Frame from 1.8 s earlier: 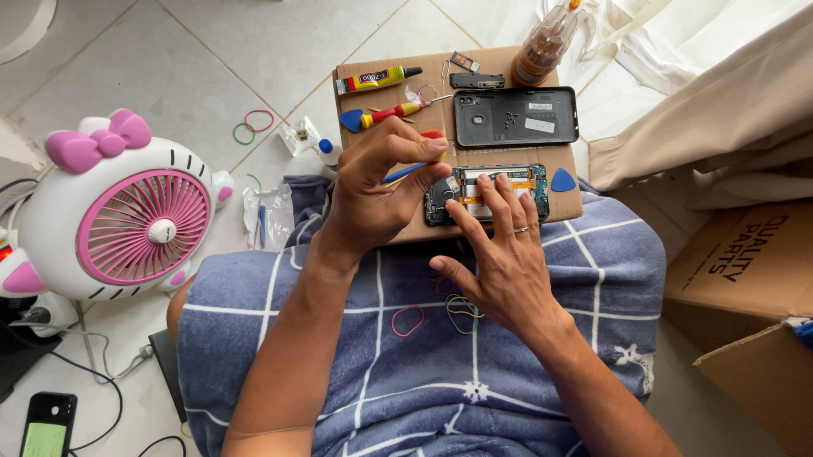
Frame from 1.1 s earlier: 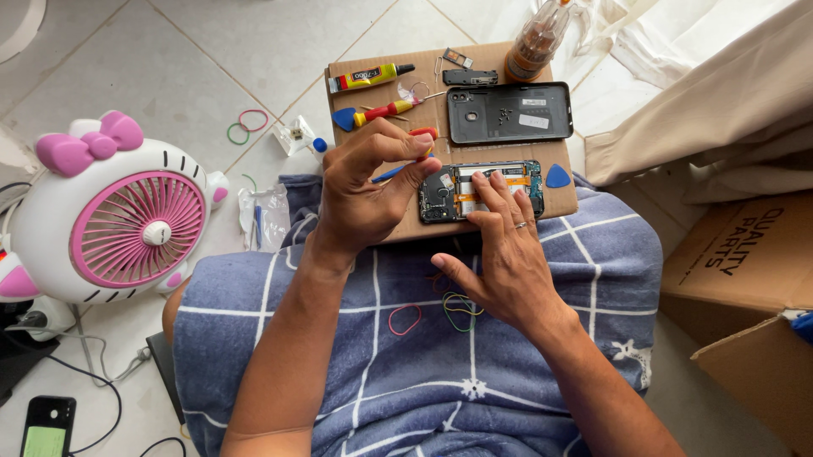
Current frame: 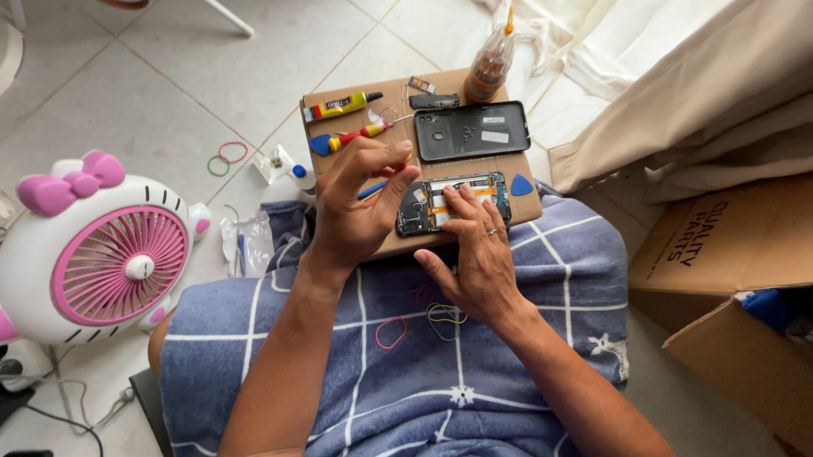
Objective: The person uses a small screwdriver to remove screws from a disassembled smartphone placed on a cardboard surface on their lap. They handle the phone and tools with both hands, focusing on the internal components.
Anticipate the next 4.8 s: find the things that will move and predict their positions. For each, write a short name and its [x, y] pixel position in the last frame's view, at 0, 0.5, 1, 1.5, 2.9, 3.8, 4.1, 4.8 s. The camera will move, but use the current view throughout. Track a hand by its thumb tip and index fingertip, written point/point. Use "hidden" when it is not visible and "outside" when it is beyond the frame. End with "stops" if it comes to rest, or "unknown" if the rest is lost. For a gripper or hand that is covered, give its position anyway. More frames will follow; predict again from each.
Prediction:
red and yellow precision screwdriver: [401, 164] [391, 161] [388, 166] [387, 168] [473, 258] [490, 264] stops
small black phone speaker module: [433, 100] [433, 100] [414, 102] [425, 105] [545, 199] [506, 199] [504, 202] [501, 204]
left hand: [420, 169]/[409, 145] [398, 167]/[400, 138] [396, 165]/[398, 145] [399, 164]/[398, 146] [488, 245]/[486, 237] [498, 249]/[493, 221] [498, 253]/[494, 222] [480, 255]/[497, 218]
right hand: [418, 253]/[446, 222] [463, 168]/[467, 165] [439, 103]/[428, 96] [442, 99]/[432, 96] [544, 205]/[549, 175] [521, 204]/[527, 176] [508, 237]/[501, 197] [515, 226]/[509, 210]

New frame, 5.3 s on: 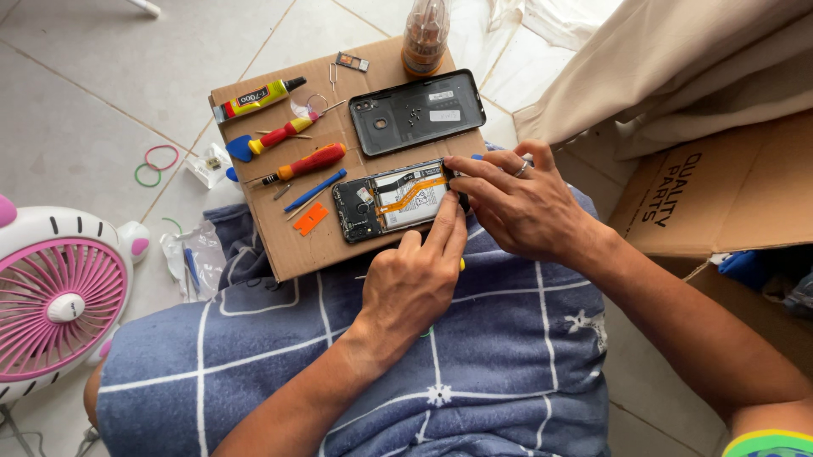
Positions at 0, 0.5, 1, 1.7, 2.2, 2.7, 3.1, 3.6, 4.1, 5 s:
red and yellow precision screwdriver: [460, 264] [463, 268] [451, 264] [447, 257] [401, 191] [380, 138] [390, 142] [388, 141] [403, 147] [451, 117]
small black phone speaker module: [456, 185] [458, 186] [454, 184] [451, 185] [450, 181] [450, 172] stops
opened smartphone with exposed battery: [400, 199] [401, 200] [402, 206] [398, 207] [407, 205] [405, 203] [406, 199] [405, 200] [408, 197] [420, 197]
left hand: [450, 248]/[452, 208] [458, 260]/[458, 208] [438, 245]/[446, 208] [434, 242]/[442, 203] [411, 201]/[412, 179] [399, 140]/[383, 126] [409, 142]/[392, 130] [408, 140]/[391, 128] [426, 143]/[407, 135] [471, 125]/[457, 79]

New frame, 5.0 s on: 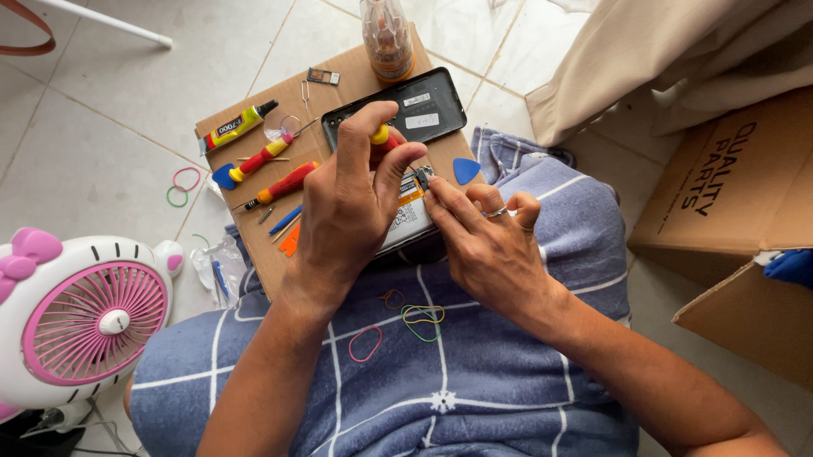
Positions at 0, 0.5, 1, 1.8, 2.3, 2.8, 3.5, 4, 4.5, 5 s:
red and yellow precision screwdriver: [391, 143] [399, 143] [406, 145] [418, 150] [408, 150] [410, 149] [409, 155] [406, 155] [418, 152] [406, 151]
left hand: [418, 147]/[387, 106] [426, 149]/[398, 108] [434, 157]/[409, 114] [432, 166]/[429, 121] [426, 150]/[418, 136] [410, 155]/[407, 146] [415, 159]/[414, 148] [426, 167]/[404, 152] [425, 158]/[419, 144] [425, 165]/[402, 149]

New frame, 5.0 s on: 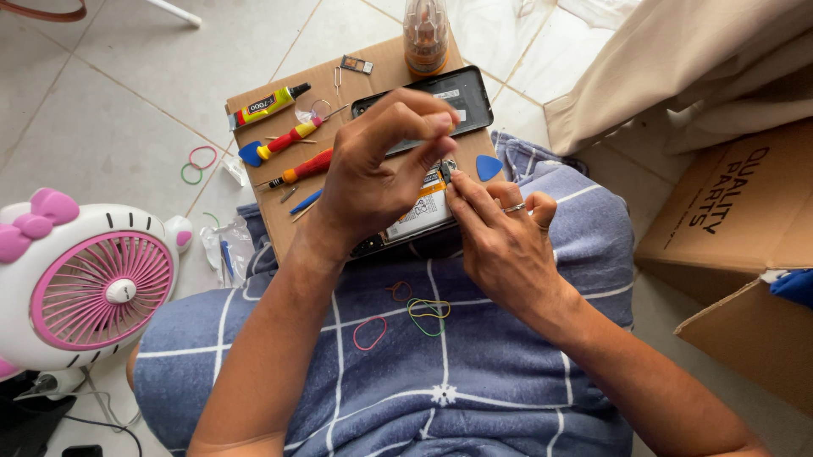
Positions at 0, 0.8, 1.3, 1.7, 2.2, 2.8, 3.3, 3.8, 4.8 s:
red and yellow precision screwdriver: [442, 135] [433, 135] [438, 142] [400, 124] [371, 86] [383, 82] [394, 156] [406, 224] [406, 235]
left hand: [458, 151]/[439, 132] [453, 149]/[434, 130] [445, 148]/[436, 141] [410, 132]/[379, 110] [390, 95]/[353, 81] [398, 91]/[364, 74] [404, 163]/[364, 143] [416, 232]/[379, 219] [413, 241]/[379, 232]
right hand: [468, 221]/[451, 187] [468, 223]/[451, 190] [466, 224]/[450, 189] [468, 224]/[453, 190] [468, 224]/[452, 188] [466, 224]/[452, 189] [454, 226]/[457, 185] [473, 239]/[470, 212] [477, 241]/[461, 212]

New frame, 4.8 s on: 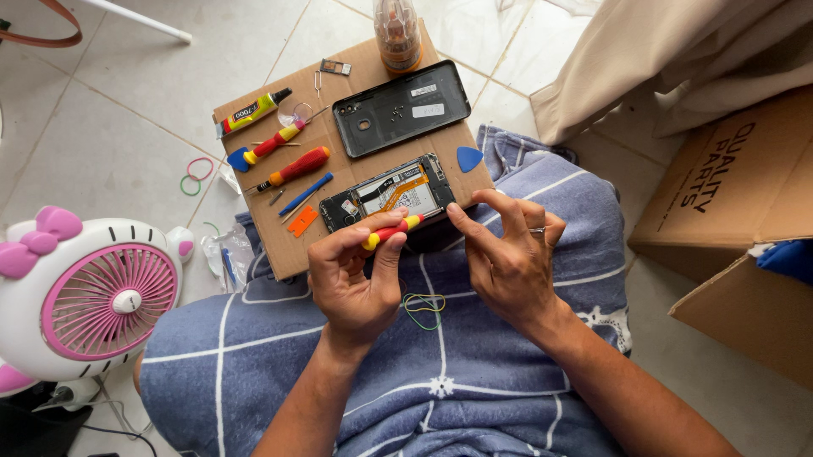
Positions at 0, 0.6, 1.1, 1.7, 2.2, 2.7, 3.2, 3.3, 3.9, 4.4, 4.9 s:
red and yellow precision screwdriver: [391, 232] [396, 229] [400, 229] [389, 235] [392, 238] [392, 237] [375, 208] [376, 206] stops
left hand: [399, 238]/[364, 230] [404, 235]/[371, 226] [410, 234]/[378, 224] [398, 240]/[360, 235] [400, 242]/[362, 238] [399, 241]/[360, 238] [369, 207]/[333, 202] [369, 203]/[334, 198] [374, 201]/[341, 196] stops

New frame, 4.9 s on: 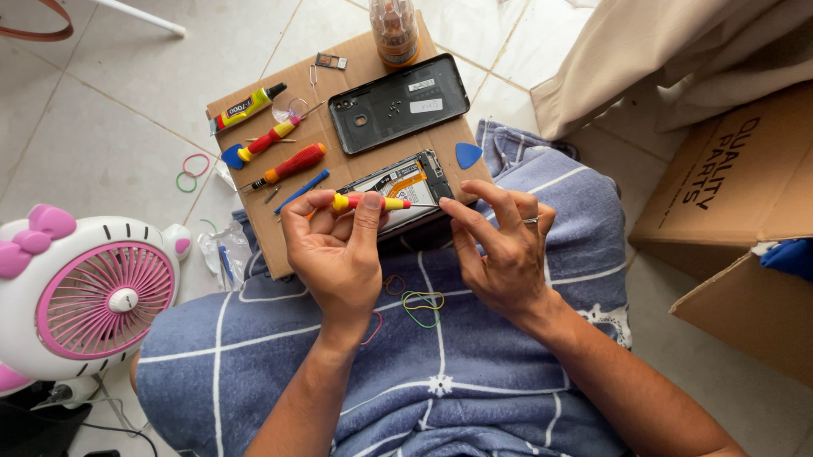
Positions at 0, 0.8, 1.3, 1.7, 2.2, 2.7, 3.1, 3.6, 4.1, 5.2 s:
red and yellow precision screwdriver: [377, 203] [387, 211] [413, 209] [437, 200] [439, 202] [446, 203] [446, 203] [440, 191] [431, 194] [440, 196]
left hand: [371, 199]/[335, 194] [396, 213]/[356, 205] [432, 215]/[402, 199] [448, 219]/[450, 202] [454, 216]/[449, 205] [450, 206]/[457, 189] [446, 206]/[455, 189] [449, 212]/[438, 194] [448, 203]/[425, 189] [440, 205]/[433, 196]
right hand: [454, 225]/[445, 202] [441, 218]/[443, 204] [441, 217]/[444, 206] [446, 217]/[443, 205] [459, 222]/[445, 203] [464, 221]/[449, 203] [466, 221]/[450, 204] stops

